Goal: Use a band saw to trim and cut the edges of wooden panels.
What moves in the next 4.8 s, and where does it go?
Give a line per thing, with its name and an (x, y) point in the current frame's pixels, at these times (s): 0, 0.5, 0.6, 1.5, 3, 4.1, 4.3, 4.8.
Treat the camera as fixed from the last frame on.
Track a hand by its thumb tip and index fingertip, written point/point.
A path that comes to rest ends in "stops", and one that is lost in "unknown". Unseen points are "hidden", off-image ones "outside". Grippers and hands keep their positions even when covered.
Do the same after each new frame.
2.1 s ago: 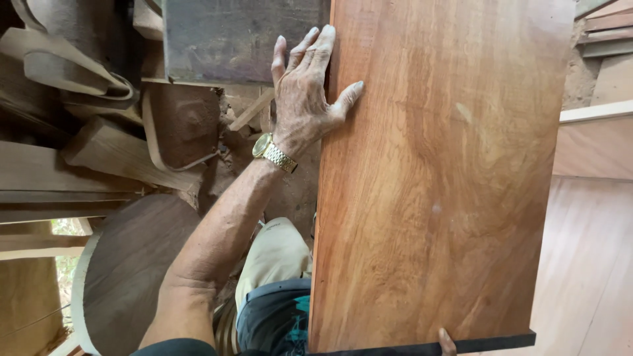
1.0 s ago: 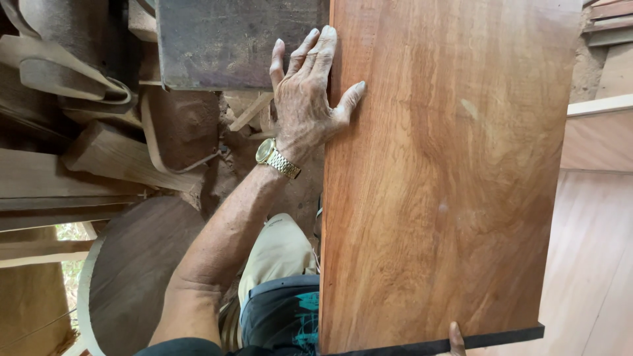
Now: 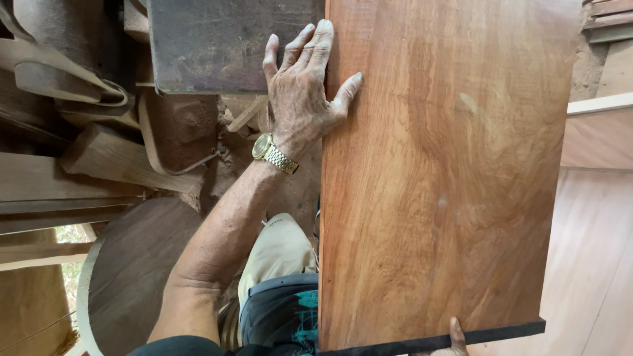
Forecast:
wooden panel with black end strips: (444, 151) (445, 147) (447, 142) (466, 122) (464, 2) outside outside outside
left hand: (359, 79)/(326, 23) (359, 71)/(326, 14) (360, 65)/(327, 12) (356, 187)/(335, 158) (370, 206)/(404, 157) (439, 113)/(421, 25) (439, 103)/(420, 12) (431, 98)/(428, 8)
right hand: (455, 332)/(428, 319) (454, 324)/(431, 298) (450, 316)/(437, 289) (483, 270)/(474, 243) (495, 184)/(485, 163) (565, 92)/(560, 75) (562, 76)/(561, 53) (568, 76)/(558, 71)

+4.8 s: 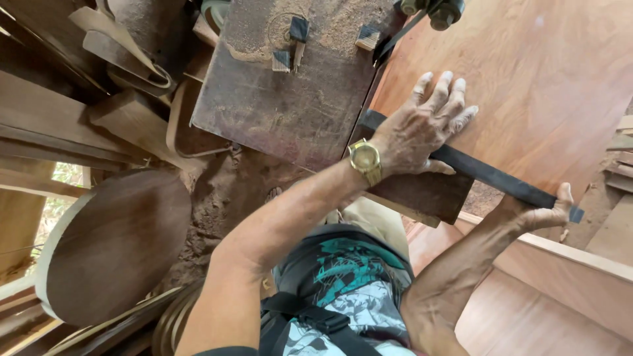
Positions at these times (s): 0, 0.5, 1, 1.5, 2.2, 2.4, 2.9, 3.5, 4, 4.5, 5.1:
wooden panel with black end strips: (519, 67) (533, 47) (535, 39) (529, 49) (520, 70) (518, 72) (515, 76) (517, 75) (516, 75) (523, 78) (526, 78)
left hand: (449, 171)/(471, 101) (451, 164)/(476, 93) (456, 161)/(473, 81) (457, 149)/(471, 74) (457, 145)/(470, 63) (454, 143)/(469, 61) (456, 141)/(469, 59) (462, 138)/(470, 58) (469, 136)/(461, 67) (472, 135)/(473, 63) (472, 136)/(471, 62)
right hand: (564, 190)/(559, 183) (578, 181)/(573, 175) (577, 175)/(568, 176) (577, 167)/(562, 186) (576, 162)/(569, 160) (573, 161)/(570, 155) (574, 158)/(575, 145) (572, 160)/(572, 149) (571, 161)/(566, 163) (573, 158)/(575, 144) (574, 157)/(564, 175)

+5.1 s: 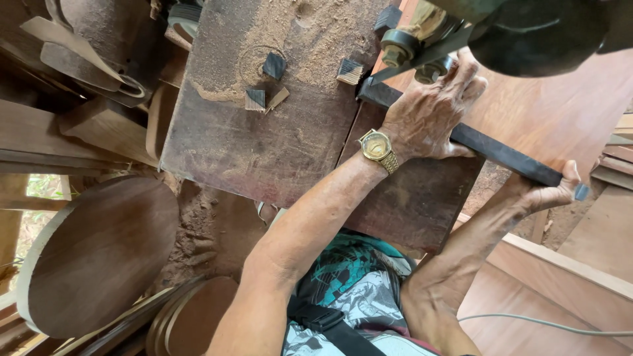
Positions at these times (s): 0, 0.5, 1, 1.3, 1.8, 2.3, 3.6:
wooden panel with black end strips: (527, 83) (525, 79) (524, 78) (525, 77) (537, 70) outside (525, 290)
left hand: (466, 150)/(467, 72) (468, 151)/(472, 65) (470, 152)/(472, 65) (468, 148)/(473, 63) (475, 149)/(483, 58) (498, 156)/(522, 48) outside
right hand: (575, 164)/(563, 182) (573, 161)/(566, 173) (576, 159)/(562, 179) (573, 156)/(562, 175) (578, 155)/(566, 178) (602, 137)/outside outside

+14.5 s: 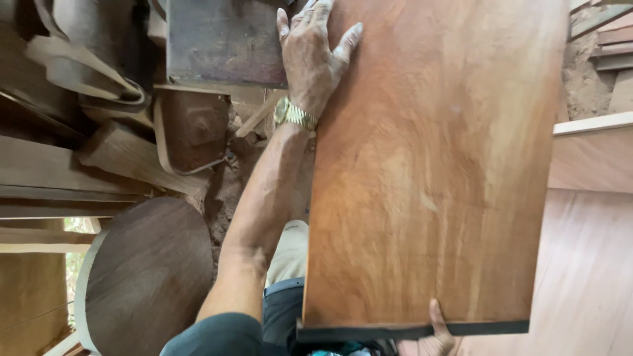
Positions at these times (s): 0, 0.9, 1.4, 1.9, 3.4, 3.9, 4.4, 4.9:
wooden panel with black end strips: (435, 143) (450, 24) outside outside outside outside stops
left hand: (361, 32)/outside (388, 198)/(396, 137) (409, 125)/(434, 78) (418, 105)/(436, 52) (440, 81)/outside (438, 77)/outside (442, 76)/outside (441, 72)/outside
right hand: (437, 328)/(432, 305) (459, 175)/(448, 159) unknown

